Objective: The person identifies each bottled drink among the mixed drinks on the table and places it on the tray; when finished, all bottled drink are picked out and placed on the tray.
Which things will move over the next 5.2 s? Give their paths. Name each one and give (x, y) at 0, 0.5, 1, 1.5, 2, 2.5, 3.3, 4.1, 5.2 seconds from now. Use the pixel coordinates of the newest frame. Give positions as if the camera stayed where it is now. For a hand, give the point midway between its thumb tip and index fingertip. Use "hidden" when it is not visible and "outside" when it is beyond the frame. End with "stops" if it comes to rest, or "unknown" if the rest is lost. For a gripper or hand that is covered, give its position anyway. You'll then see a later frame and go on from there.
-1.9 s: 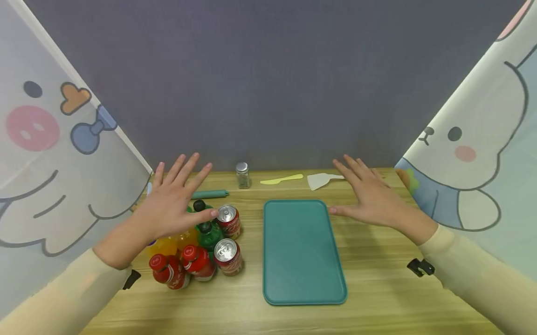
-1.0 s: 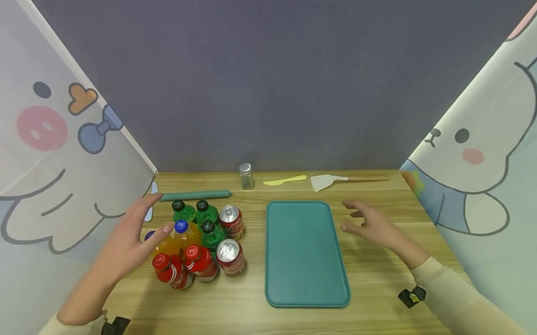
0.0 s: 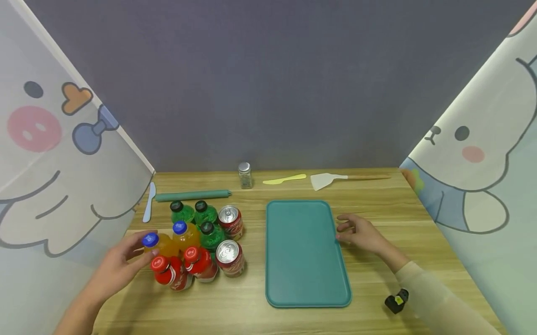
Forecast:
orange soda bottle with blue cap: (163, 247) (162, 246) (163, 246) (159, 243) (146, 233) (147, 204) (236, 177) (300, 190) (323, 200)
left hand: (150, 246) (151, 248) (149, 248) (144, 243) (128, 225) (126, 194) (235, 162) (307, 178) (332, 192)

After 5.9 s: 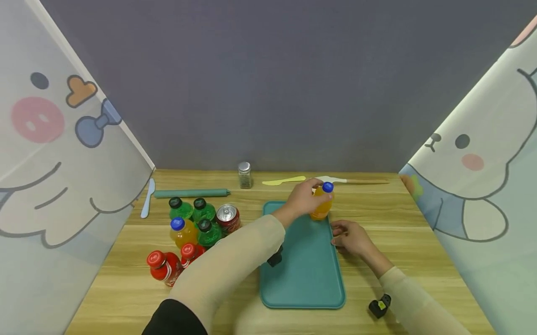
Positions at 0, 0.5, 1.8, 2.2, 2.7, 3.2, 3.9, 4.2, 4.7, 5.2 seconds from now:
green soda bottle with black cap: (181, 210) (181, 210) (181, 210) (181, 210) (181, 210) (181, 211) (182, 210) (181, 210) (172, 209) (165, 204)
left hand: (331, 191) (326, 183) (205, 182) (170, 184) (165, 202) (174, 209) (176, 211) (173, 210) (159, 200) (148, 191)

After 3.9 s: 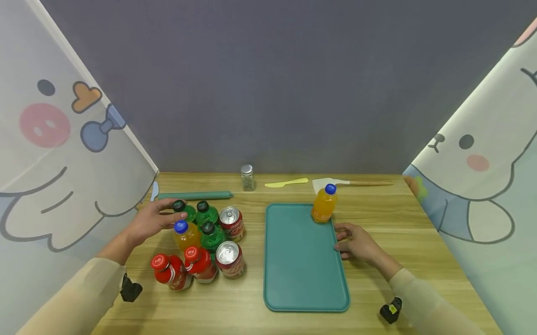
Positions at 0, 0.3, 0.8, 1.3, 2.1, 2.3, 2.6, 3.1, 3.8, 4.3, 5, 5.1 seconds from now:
green soda bottle with black cap: (185, 213) (184, 212) (175, 211) (168, 207) (195, 185) (213, 182) (242, 179) (282, 187) (296, 197) (303, 203) stops
left hand: (179, 214) (177, 212) (162, 203) (152, 194) (183, 170) (204, 165) (240, 164) (284, 173) (303, 187) (309, 195) stops

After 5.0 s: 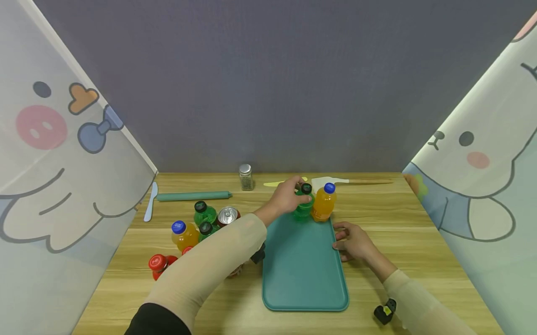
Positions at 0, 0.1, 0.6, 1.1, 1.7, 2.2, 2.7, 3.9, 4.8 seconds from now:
left hand: (310, 193) (310, 193) (309, 193) (298, 195) (249, 200) (200, 213) (163, 236) (163, 269) (161, 268)

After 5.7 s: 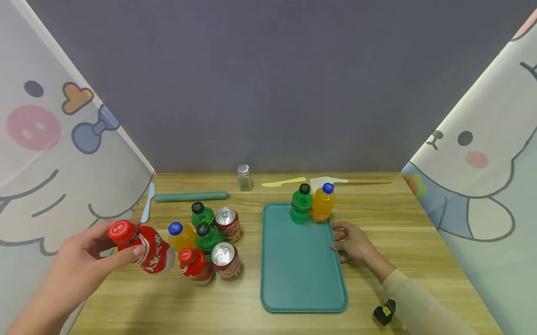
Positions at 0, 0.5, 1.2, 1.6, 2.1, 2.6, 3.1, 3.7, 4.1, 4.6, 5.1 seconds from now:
red cola bottle with red cap: (144, 247) (186, 223) (255, 193) (269, 189) (277, 194) (281, 200) stops
left hand: (132, 242) (179, 216) (255, 184) (271, 182) (280, 186) (284, 194) (284, 197) (285, 198) (280, 190) (259, 183) (218, 185)

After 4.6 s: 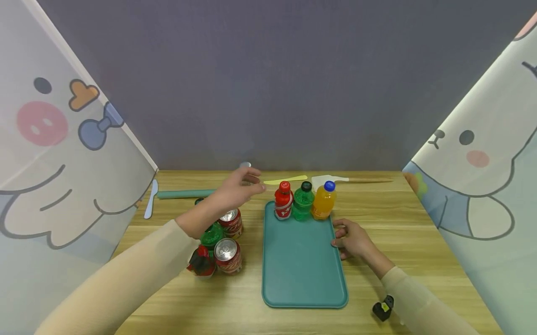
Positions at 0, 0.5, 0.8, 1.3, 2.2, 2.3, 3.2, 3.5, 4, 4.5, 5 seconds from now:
left hand: (262, 181) (222, 181) (199, 192) (178, 218) (178, 231) (179, 231) (179, 230) (176, 230) (168, 226) (157, 216) (152, 206)

